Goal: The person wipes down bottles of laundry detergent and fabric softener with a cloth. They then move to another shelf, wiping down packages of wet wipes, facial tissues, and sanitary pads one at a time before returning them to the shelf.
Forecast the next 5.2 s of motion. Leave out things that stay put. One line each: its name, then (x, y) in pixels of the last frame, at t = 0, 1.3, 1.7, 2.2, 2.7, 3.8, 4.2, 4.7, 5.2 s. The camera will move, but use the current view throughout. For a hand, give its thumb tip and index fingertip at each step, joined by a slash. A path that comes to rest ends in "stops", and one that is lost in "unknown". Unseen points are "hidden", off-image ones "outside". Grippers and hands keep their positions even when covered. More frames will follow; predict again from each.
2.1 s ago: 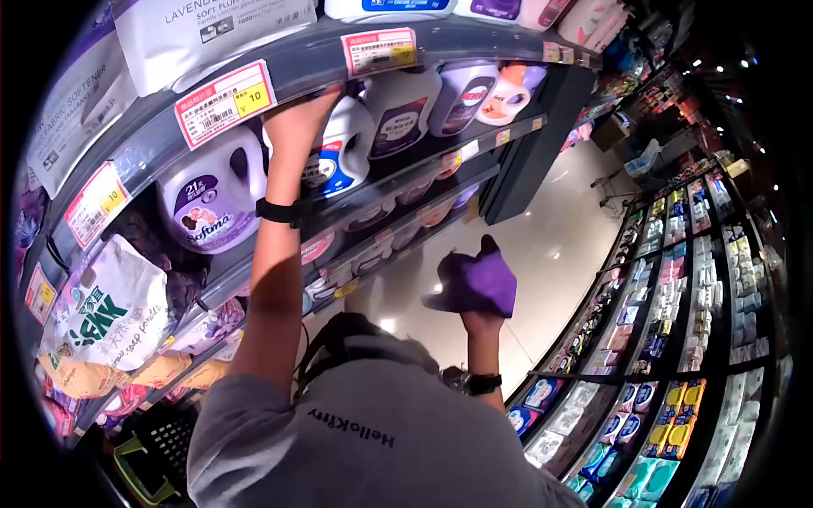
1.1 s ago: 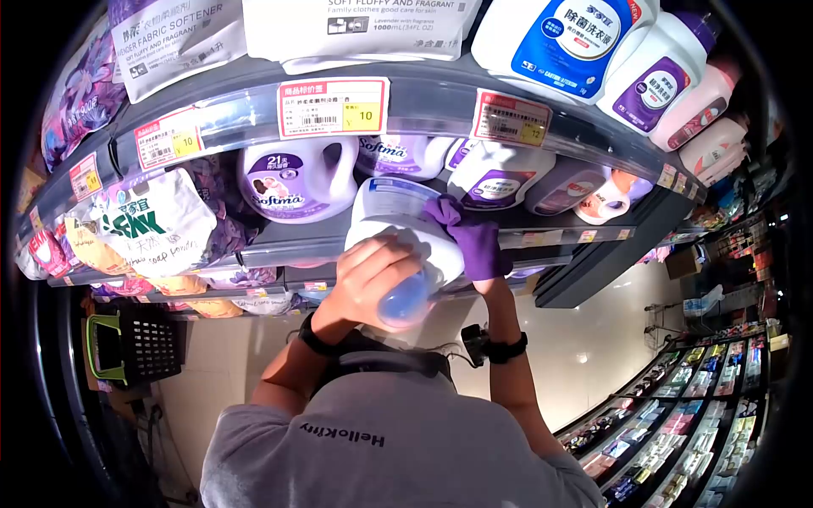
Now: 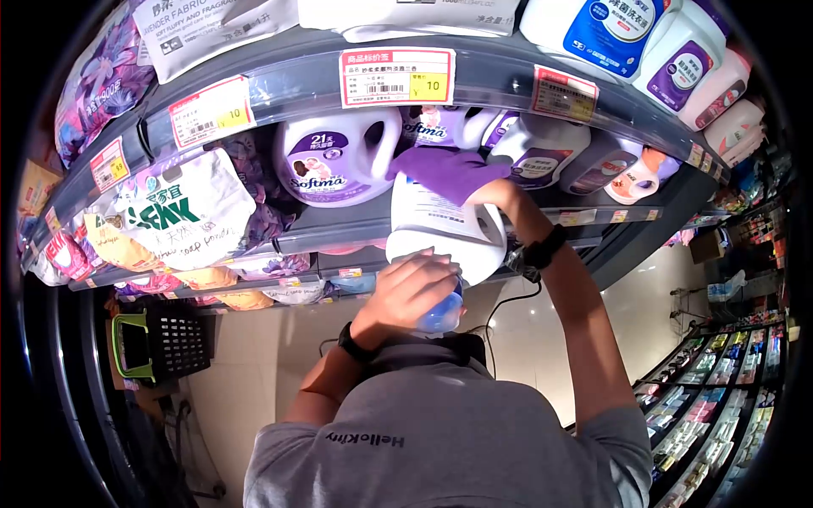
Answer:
purple cleaning cloth: (447, 171) (495, 195) (519, 217) (507, 197) (467, 215) (411, 183) (402, 187) (367, 167) (326, 161)
white detergent bottle with blue cap: (442, 231) (451, 221) (452, 196) (444, 154) (473, 141) (460, 152) stops
lavender fabric softener bottle: (335, 159) (335, 159) (335, 159) (335, 159) (335, 159) (348, 160) (314, 216) (329, 258) (328, 254)
left hand: (459, 299)/(452, 278) (472, 287)/(471, 275) (486, 241)/(479, 193) (514, 129)/(483, 89) (469, 125)/(445, 96) (341, 99)/(316, 83) (363, 245)/(302, 202) (338, 321)/(322, 300) (347, 330)/(318, 307)
right hand: (455, 190)/(437, 163) (488, 221)/(484, 191) (510, 214)/(514, 190) (498, 194)/(494, 170) (441, 221)/(446, 200) (404, 175)/(397, 160) (372, 202)/(365, 165) (352, 181)/(345, 166) (323, 159)/(337, 166)

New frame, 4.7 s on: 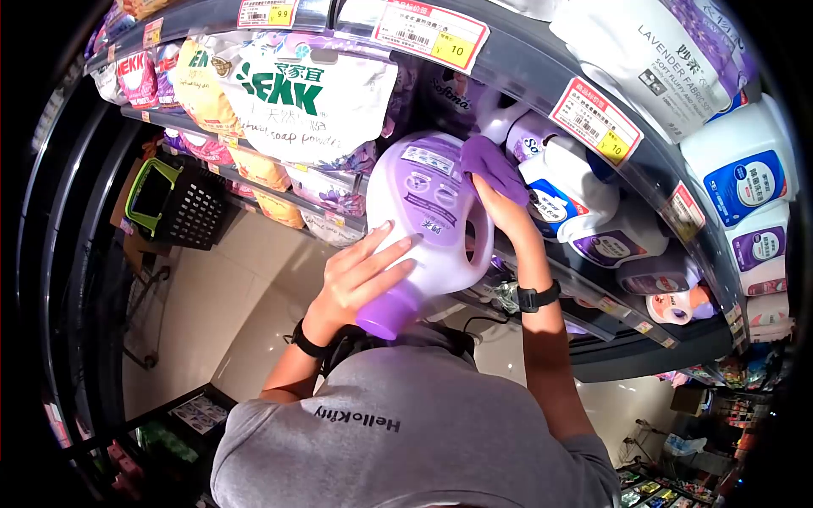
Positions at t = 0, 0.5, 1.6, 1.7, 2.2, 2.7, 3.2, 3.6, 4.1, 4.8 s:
purple cleaning cloth: (492, 165) (454, 136) (495, 203) (495, 193) (533, 195) (538, 245) (617, 294) (742, 286) hidden hidden
lavender fabric softener bottle: (426, 222) (424, 218) (431, 195) (431, 187) (465, 178) (492, 172) (488, 166) stops
left hand: (408, 284)/(407, 256) (407, 295)/(396, 260) (426, 235)/(430, 169) (424, 221)/(432, 153) (470, 111)/(452, 69) (527, 96)/(514, 82) (498, 211)/(514, 156) (525, 257)/(549, 222) (727, 281)/(758, 245) unknown
right hand: (473, 168)/(472, 151) (455, 134)/(458, 146) (493, 231)/(494, 205) (500, 212)/(488, 196) (519, 203)/(516, 185) (573, 257)/(567, 230) (632, 289)/(637, 252) (738, 307)/(749, 272) unknown

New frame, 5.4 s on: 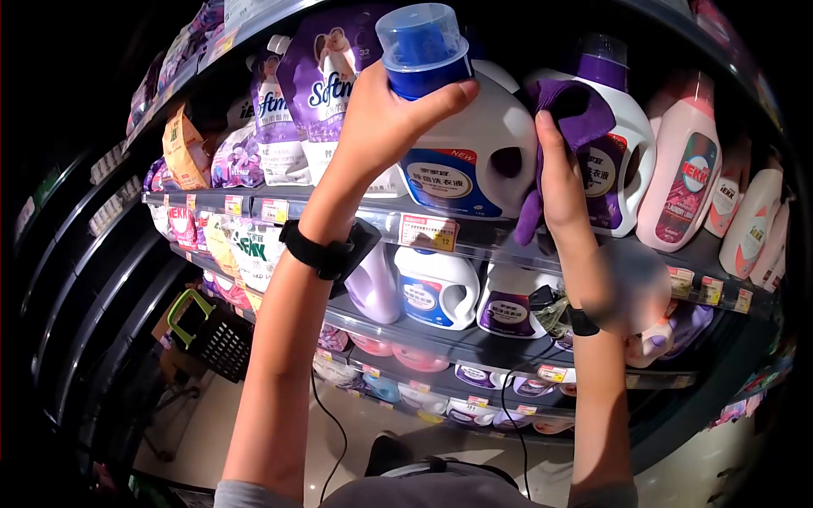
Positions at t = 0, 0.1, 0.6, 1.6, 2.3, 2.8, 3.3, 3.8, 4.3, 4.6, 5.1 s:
purple cleaning cloth: (572, 133) (575, 148) (503, 186) (506, 242) (491, 317) (252, 467) outside outside hidden hidden hidden
white detergent bottle with blue cap: (460, 140) (460, 140) (447, 127) (466, 149) (455, 140) (455, 140) hidden hidden hidden hidden hidden
left hand: (471, 86)/(448, 75) (473, 80)/(450, 74) (441, 53)/(422, 60) (472, 62)/(444, 70) (387, 380)/(377, 351) (243, 466)/(256, 456) outside outside unknown
right hand: (543, 110)/(513, 109) (545, 118)/(520, 115) (455, 206)/(475, 155) (484, 241)/(494, 211) (447, 322)/(446, 295) (239, 446)/(238, 448) (187, 506)/outside outside unknown

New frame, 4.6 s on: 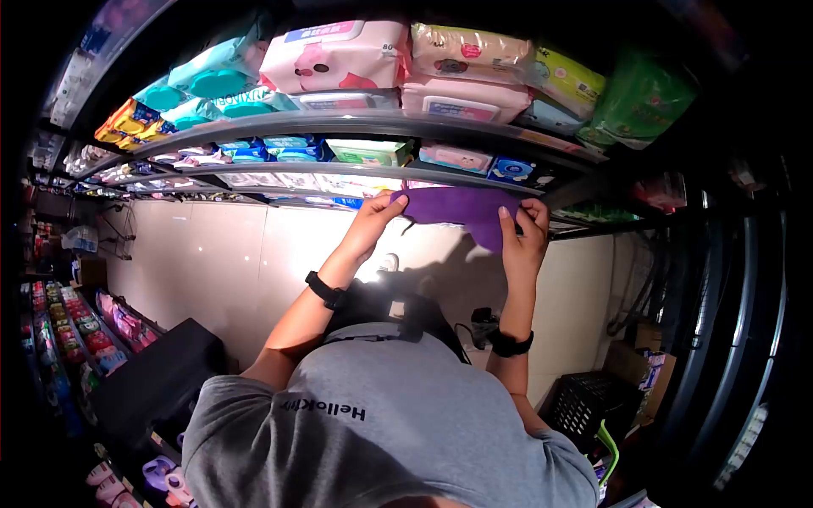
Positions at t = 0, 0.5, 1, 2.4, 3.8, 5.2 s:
purple cleaning cloth: (464, 211) (414, 216) (346, 257) (327, 223) (279, 212) (438, 255)
left hand: (404, 195)/(413, 202) (417, 204)/(434, 175) (350, 218)/(357, 193) (264, 212)/(263, 203) (229, 173)/(233, 172) (456, 255)/(453, 239)
right hand: (505, 206)/(510, 205) (487, 204)/(486, 202) (372, 263)/(361, 215) (445, 194)/(434, 182) (367, 230)/(361, 222) (453, 242)/(465, 200)

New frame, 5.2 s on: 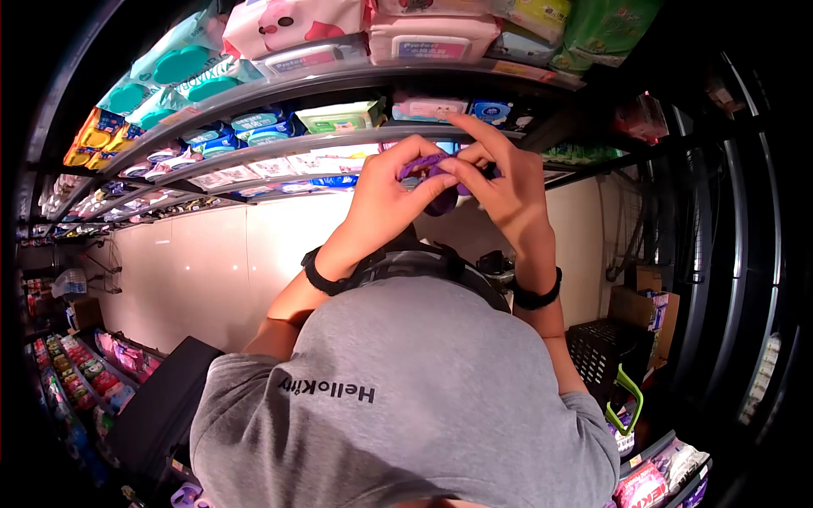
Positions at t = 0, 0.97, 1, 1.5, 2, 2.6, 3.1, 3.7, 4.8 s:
purple cleaning cloth: (434, 179) (475, 152) (470, 151) (447, 169) (339, 169) (343, 216) (315, 236) (297, 292) (403, 329)
left hand: (453, 177)/(447, 161) (441, 123)/(436, 115) (431, 122)/(426, 115) (377, 133)/(384, 133) (272, 149)/(284, 139) (319, 219)/(351, 194) (283, 255)/(299, 237) (264, 288)/(264, 249) (328, 320)/(357, 329)
right hand: (449, 160)/(453, 115) (531, 155)/(532, 146) (529, 154)/(529, 145) (489, 142)/(494, 135) (403, 140)/(408, 135) (382, 136)/(375, 135) (372, 190)/(336, 178) (324, 289)/(324, 277) (464, 294)/(464, 310)

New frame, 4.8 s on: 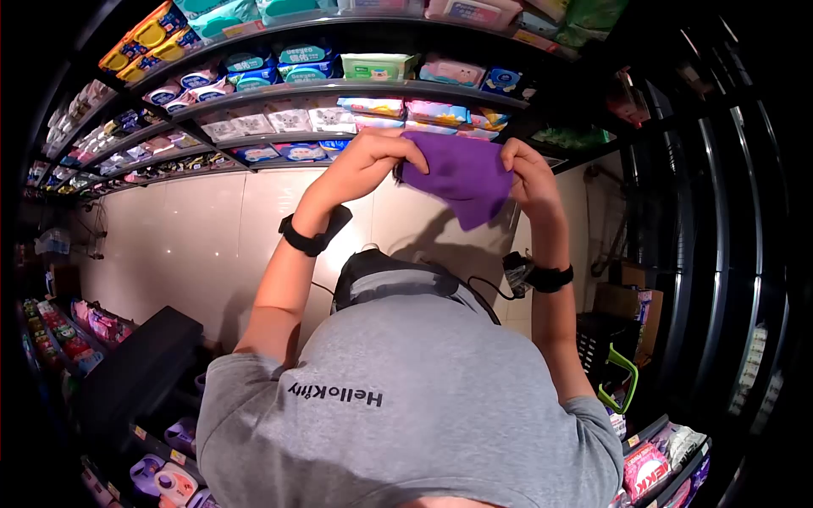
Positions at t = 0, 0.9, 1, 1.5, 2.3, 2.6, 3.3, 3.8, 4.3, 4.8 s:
purple cleaning cloth: (457, 174) (436, 165) (439, 170) (462, 186) (417, 194) (414, 214) (432, 164) (440, 144) (414, 143) (468, 100)
left hand: (390, 156)/(419, 163) (382, 147)/(403, 108) (386, 150)/(405, 119) (419, 187)/(440, 148) (387, 172)/(398, 175) (399, 174)/(407, 182) (403, 147)/(400, 146) (410, 142)/(400, 99) (389, 132)/(395, 110) (447, 93)/(467, 80)
right hand: (506, 155)/(509, 162) (492, 150)/(475, 131) (493, 155)/(477, 138) (494, 146)/(479, 143) (450, 182)/(435, 186) (436, 196)/(430, 208) (476, 157)/(471, 155) (476, 146)/(479, 116) (444, 146)/(437, 131) (492, 105)/(489, 92)

